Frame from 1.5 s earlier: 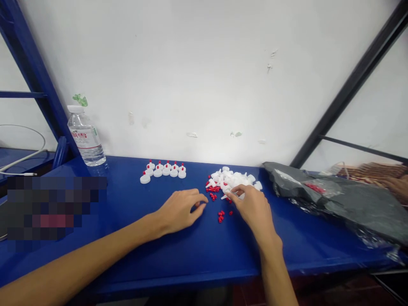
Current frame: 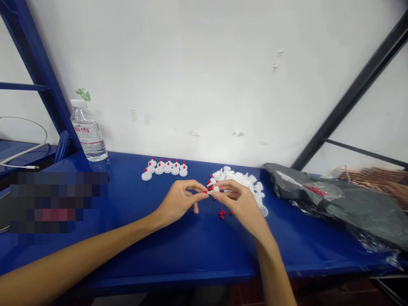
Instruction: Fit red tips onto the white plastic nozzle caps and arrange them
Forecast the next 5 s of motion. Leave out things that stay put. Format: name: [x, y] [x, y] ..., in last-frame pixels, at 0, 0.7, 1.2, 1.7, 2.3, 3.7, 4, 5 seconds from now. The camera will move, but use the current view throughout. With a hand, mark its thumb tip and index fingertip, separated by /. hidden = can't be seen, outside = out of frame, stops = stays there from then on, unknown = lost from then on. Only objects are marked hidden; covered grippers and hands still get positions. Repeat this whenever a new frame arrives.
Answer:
white nozzle cap: [214, 191] [215, 196] [181, 180] [162, 177] [158, 176] stops
small red tip: [207, 193] [211, 195] hidden hidden [158, 170] stops
white nozzle cap: hidden hidden hidden hidden [231, 190] [214, 190] [214, 192] [197, 176]
small red tip: hidden hidden hidden hidden [215, 197] [205, 187] [208, 190] hidden
left hand: [210, 194]/[208, 194] [211, 196]/[209, 197] [175, 176]/[178, 180] [159, 170]/[163, 168] [207, 203]/[216, 194] [207, 188]/[207, 186] [207, 191]/[209, 191] [192, 174]/[194, 174]
right hand: [213, 193]/[215, 187] [214, 193]/[214, 192] [219, 185]/[218, 183] [226, 182]/[225, 180] [230, 192]/[231, 184] [214, 195]/[214, 187] [213, 197]/[212, 186] [221, 185]/[225, 167]

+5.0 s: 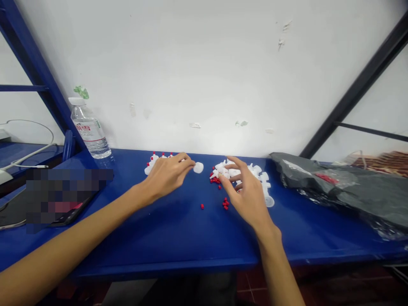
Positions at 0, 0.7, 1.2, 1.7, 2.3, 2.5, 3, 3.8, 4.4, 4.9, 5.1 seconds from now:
white nozzle cap: [198, 167] [179, 168] [168, 169] stops
white nozzle cap: hidden hidden hidden hidden [220, 175] [221, 172] [213, 180] [211, 184] [212, 184] [185, 173] [183, 173]
small red tip: [202, 206] [202, 206] hidden hidden hidden hidden [190, 187] [204, 182] [208, 178] [188, 167] [183, 165]
left hand: [192, 166]/[195, 166] [171, 164]/[176, 163] [195, 193]/[192, 197] [196, 193]/[192, 193] [191, 191]/[188, 190] [200, 195]/[189, 195] [202, 176]/[192, 188] [205, 184]/[207, 182] [210, 181]/[212, 179] [185, 168]/[189, 168] [182, 168]/[186, 167]
right hand: [223, 175]/[227, 158] [233, 174]/[227, 168] [217, 188]/[213, 177] [213, 184]/[212, 175] [225, 176]/[221, 173] [226, 176]/[225, 164] [215, 183]/[214, 173] [210, 189]/[212, 183] [211, 187]/[216, 184] [221, 176]/[221, 168] [222, 176]/[221, 168]

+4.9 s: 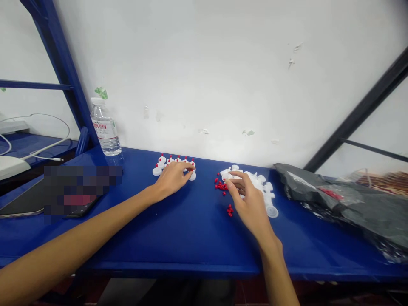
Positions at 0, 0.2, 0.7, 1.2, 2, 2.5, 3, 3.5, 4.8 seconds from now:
white nozzle cap: [193, 176] [190, 176] [185, 172] stops
small red tip: [197, 171] [191, 168] [187, 167] [183, 166] stops
white nozzle cap: hidden hidden hidden hidden [242, 193] [242, 190] [240, 191] [242, 193] [223, 193]
small red tip: hidden hidden hidden [231, 213] [223, 211] [222, 212] [221, 211] [220, 209] [218, 190]
left hand: [192, 171]/[196, 171] [189, 171]/[193, 170] [186, 166]/[188, 161] [223, 219]/[236, 211] [222, 214]/[224, 214] [220, 214]/[223, 215] [221, 214]/[223, 215] [219, 212]/[222, 212] [218, 191]/[218, 192]
right hand: [229, 182]/[228, 174] [230, 182]/[228, 174] [247, 181]/[240, 179] [257, 195]/[254, 191] [247, 191]/[248, 192] [248, 189]/[249, 189] [247, 191]/[249, 191] [241, 195]/[240, 191] [223, 198]/[222, 187]

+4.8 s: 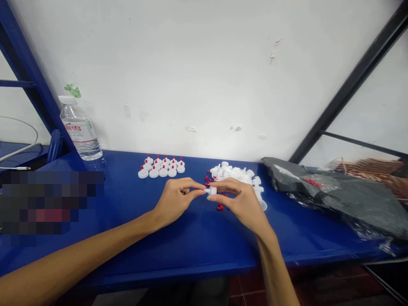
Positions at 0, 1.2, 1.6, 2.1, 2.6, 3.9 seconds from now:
white nozzle cap: [212, 192] [184, 177] [178, 173] stops
small red tip: [206, 190] hidden [179, 167] stops
white nozzle cap: hidden hidden hidden [259, 203] [259, 207] [213, 191]
small red tip: hidden hidden hidden [221, 207] [218, 204] [204, 189]
left hand: [205, 191]/[206, 192] [198, 196]/[200, 191] [193, 190]/[199, 187] [218, 210]/[227, 206] [213, 211]/[219, 211] [203, 192]/[207, 192]
right hand: [210, 197]/[209, 186] [222, 183]/[215, 180] [240, 178]/[235, 175] [258, 204]/[262, 201] [259, 207]/[259, 208] [210, 189]/[209, 189]

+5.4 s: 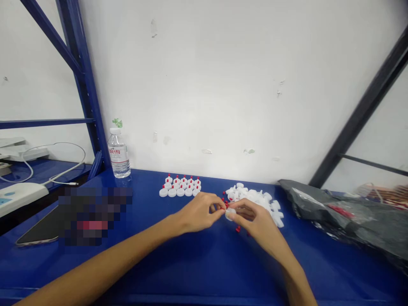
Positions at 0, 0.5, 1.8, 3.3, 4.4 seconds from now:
white nozzle cap: [230, 213] [168, 201] stops
small red tip: [226, 207] hidden [167, 195] stops
white nozzle cap: hidden hidden [262, 217] [236, 212] [200, 207]
small red tip: hidden hidden [240, 229] [229, 210] hidden
left hand: [224, 210]/[228, 212] [163, 193]/[167, 195] [233, 234]/[240, 231] [228, 210]/[228, 211] [200, 200]/[202, 203]
right hand: [230, 213]/[231, 210] [248, 198]/[247, 205] [257, 211]/[264, 220] [236, 212]/[237, 210] [239, 202]/[236, 204]

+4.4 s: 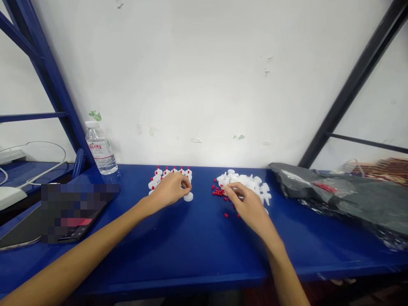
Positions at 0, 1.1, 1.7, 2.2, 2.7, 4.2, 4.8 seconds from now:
white nozzle cap: [188, 196] [163, 191] [163, 191] [163, 191] [163, 191] [163, 191] hidden
white nozzle cap: hidden hidden [263, 211] [267, 204] [225, 202] [212, 199] [179, 192]
small red tip: hidden hidden [226, 215] [226, 214] [214, 199] [213, 191] hidden
left hand: [188, 189]/[191, 192] [158, 186]/[162, 187] [174, 175]/[169, 176] [224, 225]/[230, 218] [214, 198]/[215, 198] [211, 194]/[215, 193] [180, 187]/[183, 190]
right hand: [225, 188]/[223, 190] [228, 189]/[226, 193] [263, 197]/[267, 201] [263, 204]/[269, 202] [223, 209]/[226, 199] [213, 202]/[214, 184] [221, 192]/[219, 181]

